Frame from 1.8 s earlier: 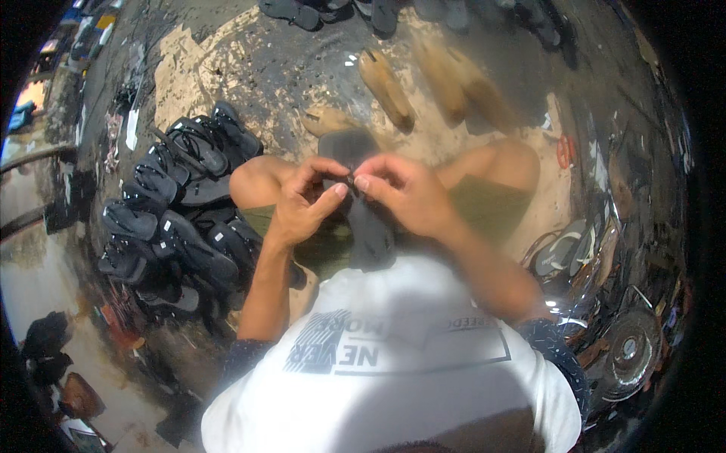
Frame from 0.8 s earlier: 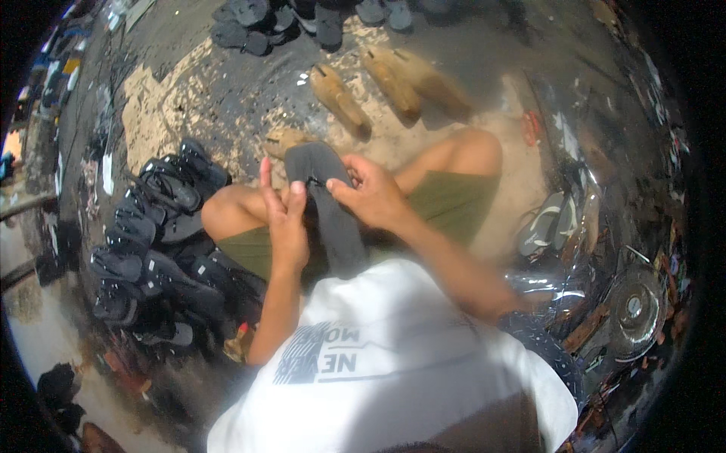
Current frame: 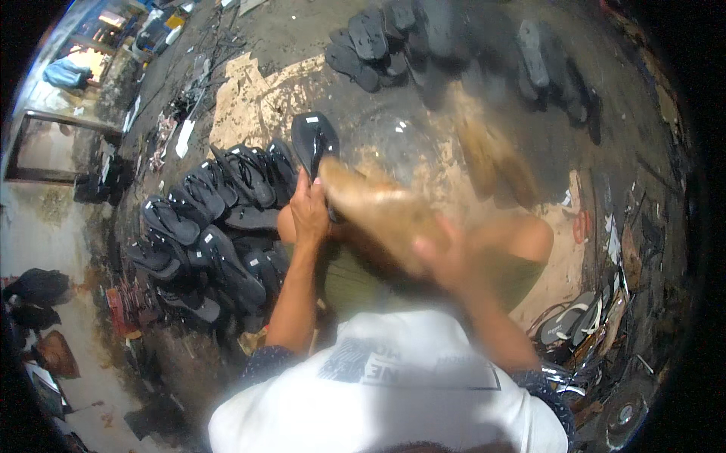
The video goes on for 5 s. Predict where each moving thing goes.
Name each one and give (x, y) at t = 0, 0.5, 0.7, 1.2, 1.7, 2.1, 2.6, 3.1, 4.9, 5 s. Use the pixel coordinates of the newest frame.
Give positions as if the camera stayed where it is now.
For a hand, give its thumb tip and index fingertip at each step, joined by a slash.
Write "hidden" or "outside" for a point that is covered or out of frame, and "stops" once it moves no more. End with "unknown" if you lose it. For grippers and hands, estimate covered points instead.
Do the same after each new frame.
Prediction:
black flip-flop: (316, 156) (312, 160) (315, 153) (341, 187) (378, 176) (383, 142) (410, 131) (378, 135) hidden hidden
black flip-flop: (442, 28) (442, 28) (442, 28) (442, 28) (442, 28) (442, 28) hidden hidden (447, 28) (461, 26)
wooden shoe last: (380, 215) (360, 211) (374, 202) (374, 195) (383, 166) (375, 151) (379, 178) (355, 173) (453, 147) (453, 147)
left hand: (316, 181)/(308, 165) (242, 127)/(265, 93) (252, 132)/(275, 98) (279, 145)/(308, 110) (390, 171)/(347, 150) (358, 171)/(335, 131) (373, 171)/(373, 134) (394, 190)/(371, 148) (263, 226)/(262, 212) (285, 230)/(285, 217)
right hand: (415, 241)/(422, 216) (391, 262)/(403, 216) (396, 264)/(412, 221) (394, 265)/(417, 222) (394, 226)/(413, 190) (459, 210)/(428, 188) (430, 219)/(432, 167) (420, 195)/(420, 164) (456, 59)/(466, 66) (462, 55)/(472, 63)

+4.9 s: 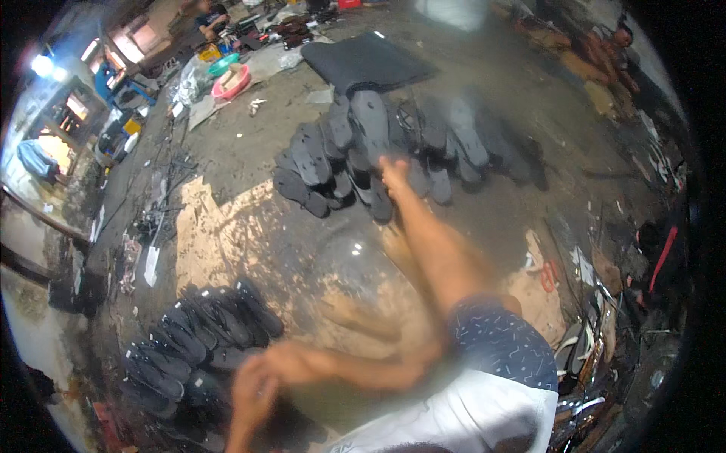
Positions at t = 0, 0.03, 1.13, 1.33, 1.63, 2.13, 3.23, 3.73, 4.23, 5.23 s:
black flip-flop: (372, 127) (384, 120) (375, 358) (402, 380) (396, 378) (312, 359) (276, 310) (275, 329) (310, 332) (365, 402)
wooden shoe last: (466, 253) (466, 253) (466, 253) (466, 253) (466, 253) (466, 253) (367, 322) (330, 357) (332, 329) (343, 415)
left hand: (246, 371)/(241, 359) (268, 373)/(264, 361) (348, 339)/(345, 317) (367, 354)/(370, 344) (368, 347)/(349, 323) (326, 383)/(306, 355) (281, 323)/(261, 310) (264, 312)/(270, 277) (345, 332)/(291, 303) outside/(315, 383)
right hand: (386, 159)/(396, 161) (390, 152)/(402, 156) (384, 342)/(378, 316) (384, 355)/(375, 335) (383, 352)/(377, 327) (355, 303)/(360, 289) (416, 347)/(415, 316) (367, 385)/(371, 347) (360, 367)/(369, 335) (397, 401)/(405, 416)

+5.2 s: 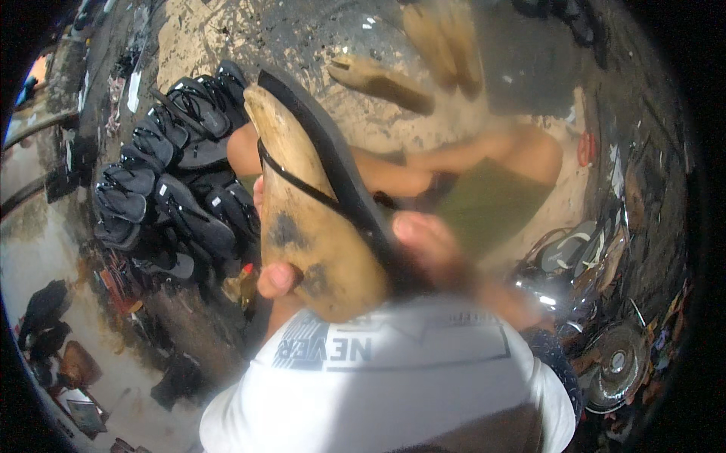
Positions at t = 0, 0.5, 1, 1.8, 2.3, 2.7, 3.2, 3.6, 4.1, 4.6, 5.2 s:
black flip-flop: (335, 170) (336, 71) (295, 73) (318, 11) (89, 201) hidden hidden hidden hidden hidden hidden
black flip-flop: hidden hidden hidden hidden hidden hidden hidden (367, 30) (324, 107) (369, 172) (380, 180)
black flip-flop: hidden hidden hidden hidden hidden hidden hidden outside (360, 36) outside outside
wooden shoe last: (309, 215) (298, 103) hidden hidden (465, 52) (517, 36) (553, 81) stops
left hand: (254, 283)/(276, 155) (266, 124)/(284, 64) (326, 127)/(306, 92) (324, 97)/(288, 58) (89, 206)/(89, 202) (90, 283)/(83, 285) (264, 107)/(262, 91) (332, 6)/outside (283, 84)/(278, 75) (352, 143)/(346, 129) (368, 170)/(361, 152)
right hand: (395, 213)/(400, 243) (392, 162)/(352, 120) (363, 139)/(385, 87) (401, 60)/(380, 42) (496, 89)/(503, 53) (501, 16)/(509, 10) outside (409, 85)/(402, 81) (386, 99)/(368, 109) (366, 112)/(371, 94) (378, 158)/(374, 113)

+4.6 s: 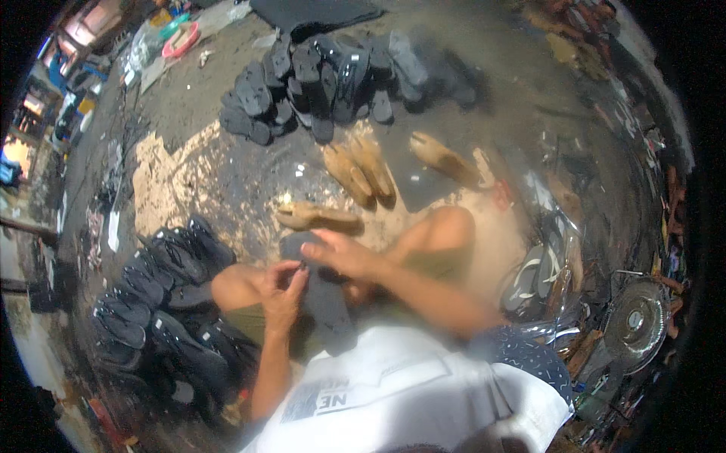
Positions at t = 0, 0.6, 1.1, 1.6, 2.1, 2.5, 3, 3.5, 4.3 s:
black flip-flop: (321, 292) (328, 294) (323, 237) (252, 231) (220, 227) (228, 241) (257, 251) (263, 242) (256, 207)
wooden shoe last: (444, 160) (444, 160) (444, 160) (402, 146) (278, 254) (280, 258) (275, 243) (274, 235) hidden
left hand: (303, 273)/(296, 264) (318, 290)/(309, 277) (345, 284)/(311, 240) (250, 243)/(251, 235) (251, 272)/(235, 247) (171, 220)/(184, 183) (222, 230)/(219, 211) (302, 262)/(244, 234) (278, 251)/(252, 218)
right hand: (305, 248)/(307, 232) (320, 278)/(312, 247) (330, 222)/(324, 208) (426, 168)/(422, 159) (316, 287)/(318, 248) (322, 302)/(320, 262) (304, 285)/(310, 246) (277, 232)/(266, 208) (303, 257)/(294, 215)

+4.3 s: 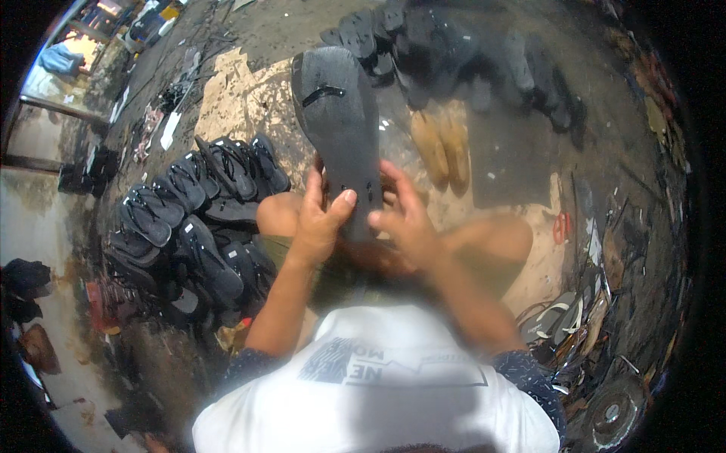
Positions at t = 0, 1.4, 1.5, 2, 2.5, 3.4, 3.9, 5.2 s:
black flip-flop: (452, 66) (452, 66) (452, 66) (458, 71) (370, 173) (387, 223) (346, 169) (320, 172)
wooden shoe last: hidden (533, 164) (525, 157) (539, 178) (539, 178) (539, 178) (530, 173) (357, 198)
left hand: (351, 193)/(333, 151) (246, 209)/(239, 195) (288, 203)/(284, 194) (291, 192)/(286, 187) (348, 129)/(350, 125) (379, 211)/(339, 171) (345, 184)/(341, 170) (312, 141)/(293, 107)
right hand: (376, 208)/(377, 164) (537, 167)/(545, 160) (518, 135)/(525, 128) (455, 90)/(471, 89) (379, 267)/(389, 241) (406, 193)/(414, 183) (527, 185)/(537, 168) (368, 252)/(391, 216)

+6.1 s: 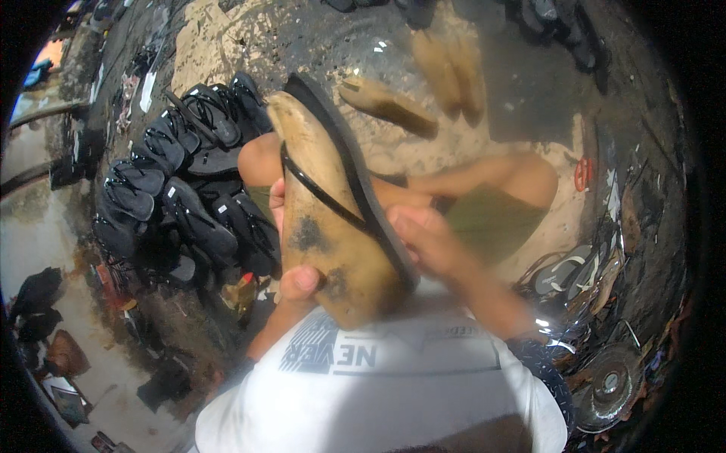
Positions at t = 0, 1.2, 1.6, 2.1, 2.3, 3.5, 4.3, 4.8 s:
black flip-flop: (354, 181) (306, 113) (329, 88) (321, 59) (236, 87) hidden hidden hidden
black flip-flop: hidden hidden hidden hidden hidden outside (362, 196) (356, 135)
wooden shoe last: (329, 221) (291, 175) (305, 135) (323, 88) (330, 72) (555, 103) stops
left hand: (312, 269)/(291, 178) (241, 236)/(268, 98) (338, 157)/(327, 107) (353, 176)/(280, 98) (259, 120)/(261, 115) (238, 118)/(246, 103) (343, 176)/(348, 160) (353, 170)/(299, 128)
right hand: (391, 209)/(388, 241) (376, 184)/(334, 216) (374, 176)/(381, 121) (364, 159)/(396, 101) (334, 156)/(351, 109) outside (355, 173)/(355, 139) (356, 130)/(370, 113)

